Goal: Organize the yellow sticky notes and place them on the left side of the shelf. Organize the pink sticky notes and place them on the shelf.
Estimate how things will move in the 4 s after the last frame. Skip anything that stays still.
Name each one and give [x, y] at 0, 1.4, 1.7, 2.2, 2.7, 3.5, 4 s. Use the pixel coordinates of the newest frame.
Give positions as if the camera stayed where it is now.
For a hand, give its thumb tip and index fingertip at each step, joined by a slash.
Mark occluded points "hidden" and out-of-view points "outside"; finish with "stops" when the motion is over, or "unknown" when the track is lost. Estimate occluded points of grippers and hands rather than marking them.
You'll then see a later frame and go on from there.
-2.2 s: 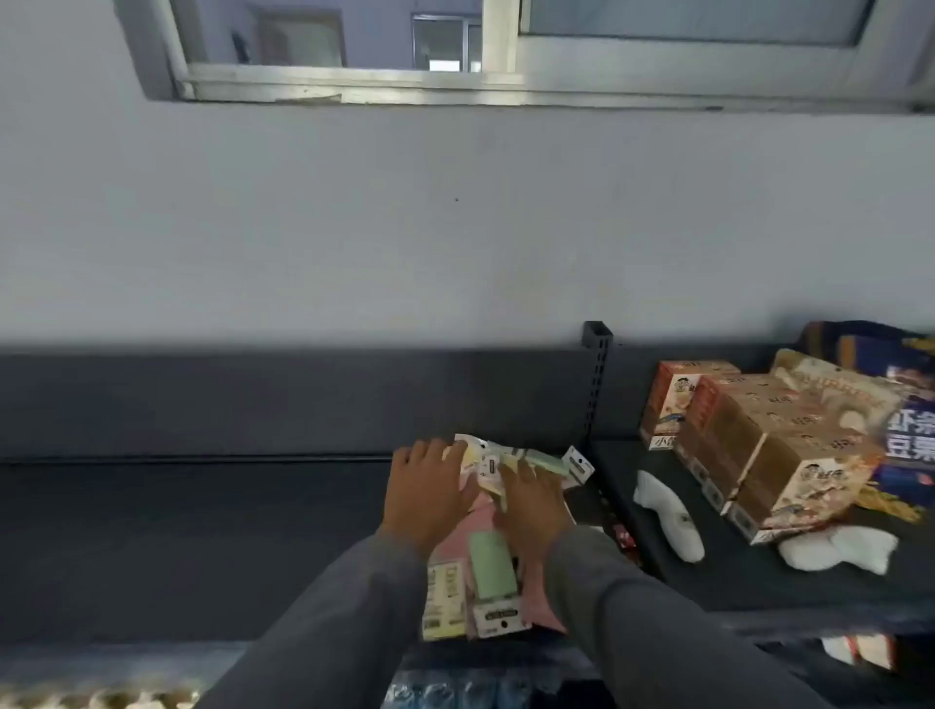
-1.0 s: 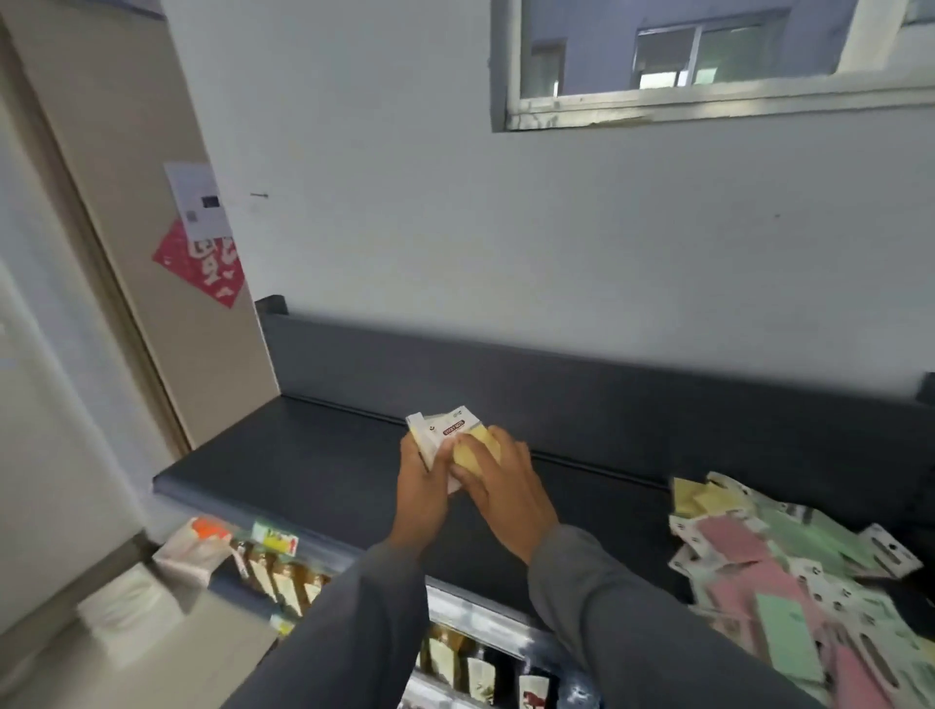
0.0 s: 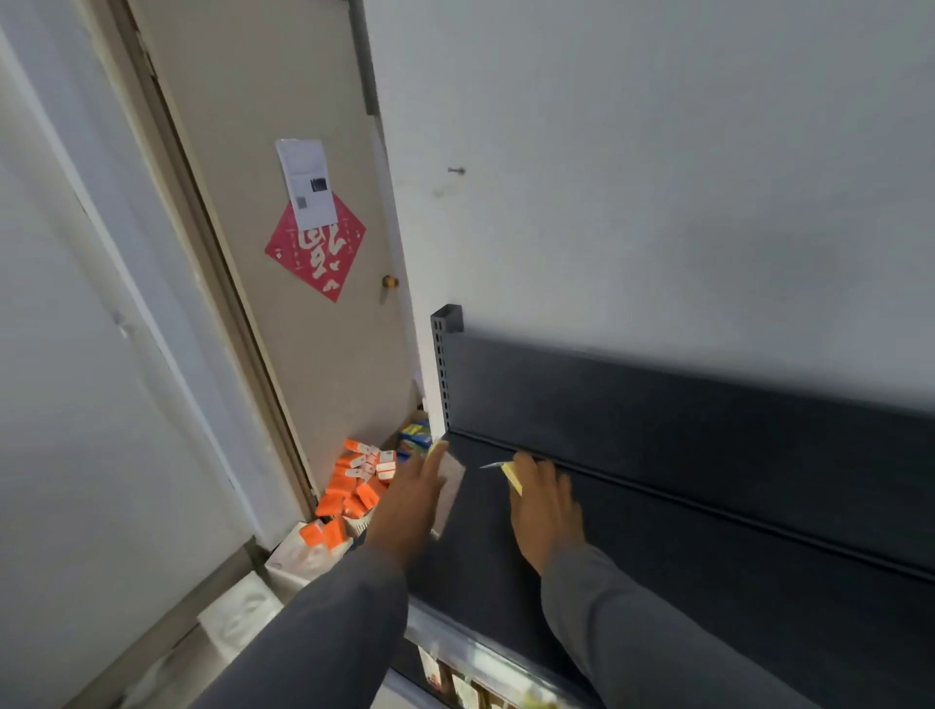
yellow sticky note pack: [446, 490] [476, 453] stops
yellow sticky note pack with white header: [510, 475] [500, 477] [494, 484] [434, 457] [440, 475] stops
left hand: [432, 503]/[440, 445] [466, 457]/[466, 431] [462, 456]/[470, 425] [449, 435]/[459, 444] [441, 468]/[449, 453] [772, 588]/[751, 548] outside
right hand: [512, 492]/[518, 460] [506, 453]/[521, 472] [498, 458]/[514, 478] [433, 454]/[443, 446] [450, 481]/[458, 478] [847, 623]/[904, 593] outside

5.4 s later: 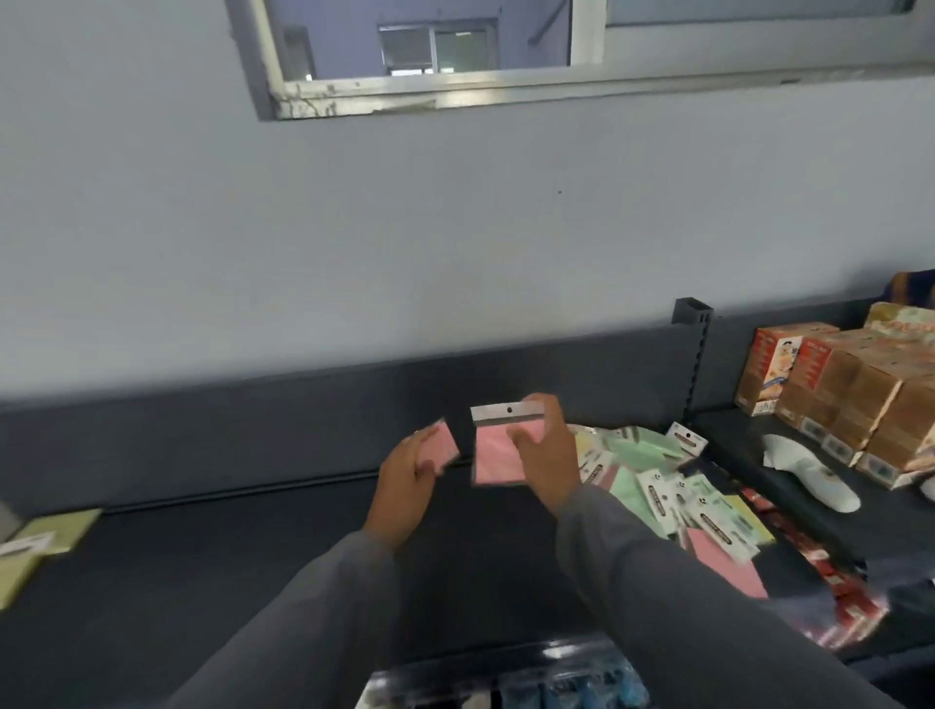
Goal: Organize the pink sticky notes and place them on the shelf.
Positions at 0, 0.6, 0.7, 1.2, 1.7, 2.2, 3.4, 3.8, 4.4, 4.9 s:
wide pink sticky note pack: [505, 446] [233, 488] [185, 499] [132, 519] [147, 521] stops
narrow pink sticky note pack: [437, 447] [178, 498] [122, 504] [48, 568] [121, 584] [97, 642] [65, 636] [61, 679] [81, 655] [52, 650]
left hand: [425, 459]/[436, 432] [140, 520]/[146, 485] [79, 515]/[84, 486] outside/[3, 550] [58, 597]/[87, 558] [29, 666]/[65, 619] outside [3, 685]/[34, 645] [20, 665]/[40, 654] [229, 593]/[233, 563]
right hand: [519, 435]/[524, 408] [245, 471]/[233, 460] [198, 486]/[187, 470] [149, 515]/[158, 486] [166, 510]/[169, 505] [121, 554]/[128, 556] outside/[39, 643] [20, 671]/[38, 629] [17, 704]/[39, 652] [265, 581]/[295, 540]

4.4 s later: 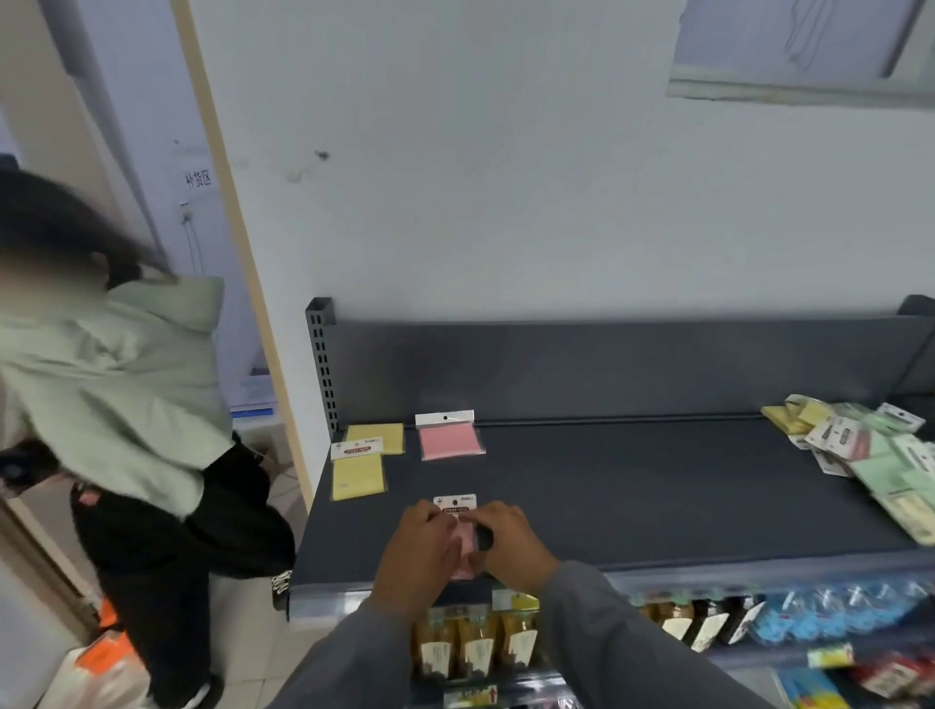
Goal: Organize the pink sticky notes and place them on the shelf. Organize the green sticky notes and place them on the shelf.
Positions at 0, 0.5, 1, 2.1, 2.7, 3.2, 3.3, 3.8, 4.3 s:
narrow pink sticky note pack: [460, 535] [440, 528] stops
wide green sticky note pack: hidden hidden hidden [852, 409] [673, 410] [540, 437] [540, 439] [538, 427] [534, 433]
narrow green sticky note pack: hidden hidden hidden outside [713, 394] [585, 413] [579, 413] [565, 433] [563, 486]
left hand: [457, 530]/[457, 526] [611, 492]/[603, 469] [893, 499]/[870, 479] [883, 428]/[846, 405] [665, 408]/[665, 390] [521, 433]/[529, 407] [523, 438]/[526, 410] [530, 421]/[536, 416] [552, 473]/[546, 478]
right hand: [469, 559]/[460, 523] [665, 481]/[671, 453] outside [929, 429]/[926, 424] [697, 409]/[691, 389] [569, 424]/[564, 408] [568, 425]/[560, 412] [561, 440]/[559, 429] [569, 481]/[567, 475]

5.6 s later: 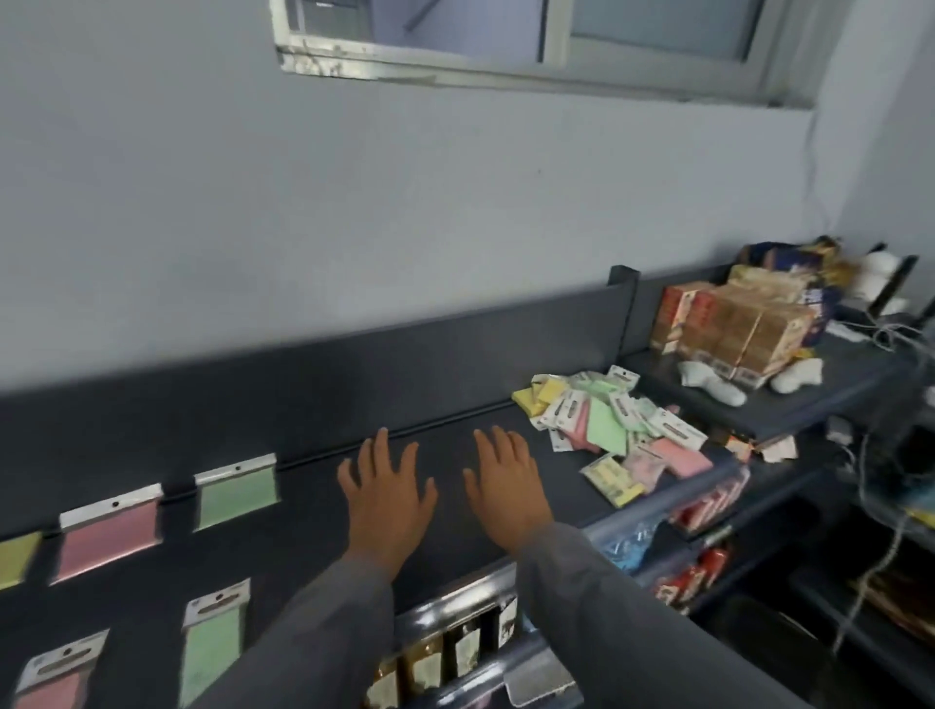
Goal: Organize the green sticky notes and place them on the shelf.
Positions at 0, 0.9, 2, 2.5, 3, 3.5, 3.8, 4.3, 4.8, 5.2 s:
wide green sticky note pack: [606, 425] [615, 415] [441, 396] [233, 464] [212, 490] [250, 491] [242, 489] [232, 492] stops
square green sticky note pack: hidden [622, 417] [474, 391] [324, 428] [284, 461] [306, 471] [286, 479] [256, 490] [217, 489] [219, 486]
left hand: [427, 489]/[408, 456] [601, 427]/[584, 407] [432, 400]/[413, 378] [212, 437]/[206, 430] [174, 489]/[181, 462] [222, 505]/[198, 464] [207, 467]/[208, 448] [226, 476]/[232, 470] [184, 471]/[178, 491] [189, 480]/[179, 457]
right hand: [468, 468]/[483, 431] [638, 432]/[620, 392] [485, 388]/[488, 365] [328, 434]/[336, 394] [282, 462]/[284, 417] [295, 458]/[295, 434] [277, 461]/[278, 432] [240, 491]/[228, 454] [203, 451]/[234, 461] [209, 479]/[193, 465]

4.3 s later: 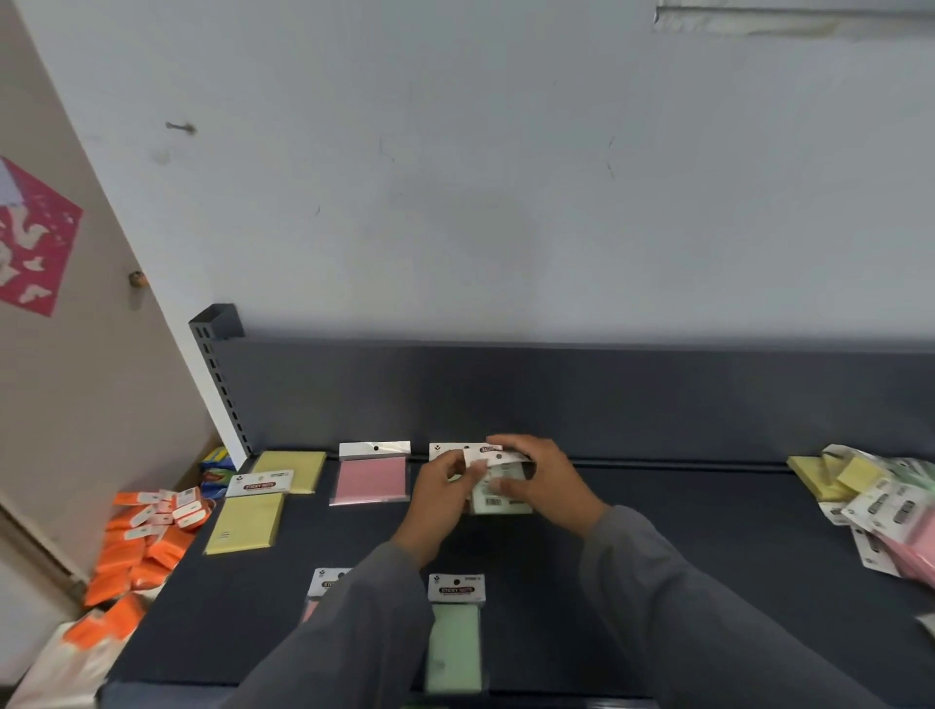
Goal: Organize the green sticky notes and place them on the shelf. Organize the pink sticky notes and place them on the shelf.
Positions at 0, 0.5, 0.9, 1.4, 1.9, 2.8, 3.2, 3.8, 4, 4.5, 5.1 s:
square green sticky note pack: [500, 484] [469, 473] [471, 470] [456, 537] stops
bunch of pink sticky note packs: hidden hidden hidden hidden outside outside outside outside outside [635, 552] [396, 490]
left hand: [482, 464]/[487, 459] [455, 451]/[445, 467] [456, 460]/[450, 434] [448, 530]/[444, 488] [546, 490]/[549, 449] outside outside/[912, 445] outside [870, 479]/[862, 445] [572, 527]/[552, 486] [376, 495]/[343, 456]
right hand: [494, 485]/[488, 443] [474, 437]/[492, 452] [473, 465]/[461, 446] [455, 535]/[470, 483] [574, 496]/[586, 461] outside outside outside outside [612, 515]/[604, 503] [421, 476]/[427, 442]

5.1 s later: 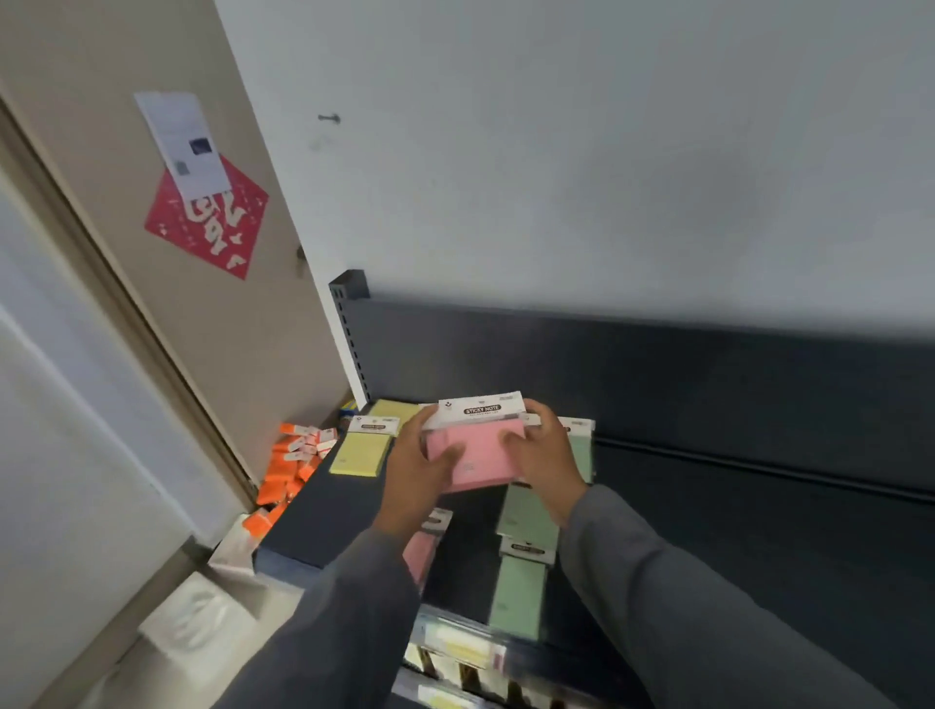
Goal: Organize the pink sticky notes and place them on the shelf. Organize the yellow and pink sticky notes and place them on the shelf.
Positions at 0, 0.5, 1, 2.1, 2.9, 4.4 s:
bunch of pink sticky note packs: [476, 443] [448, 408] [431, 408] hidden hidden [581, 473]
pink sticky note pack: hidden hidden hidden outside hidden [837, 524]
yellow sticky note pack: outside outside outside outside outside [868, 490]
left hand: [462, 447]/[438, 409] [445, 419]/[444, 389] [429, 428]/[437, 406] outside outside [778, 575]/[837, 535]
right hand: [505, 438]/[514, 407] [485, 436]/[509, 414] [470, 438]/[474, 417] outside outside [927, 502]/[872, 489]

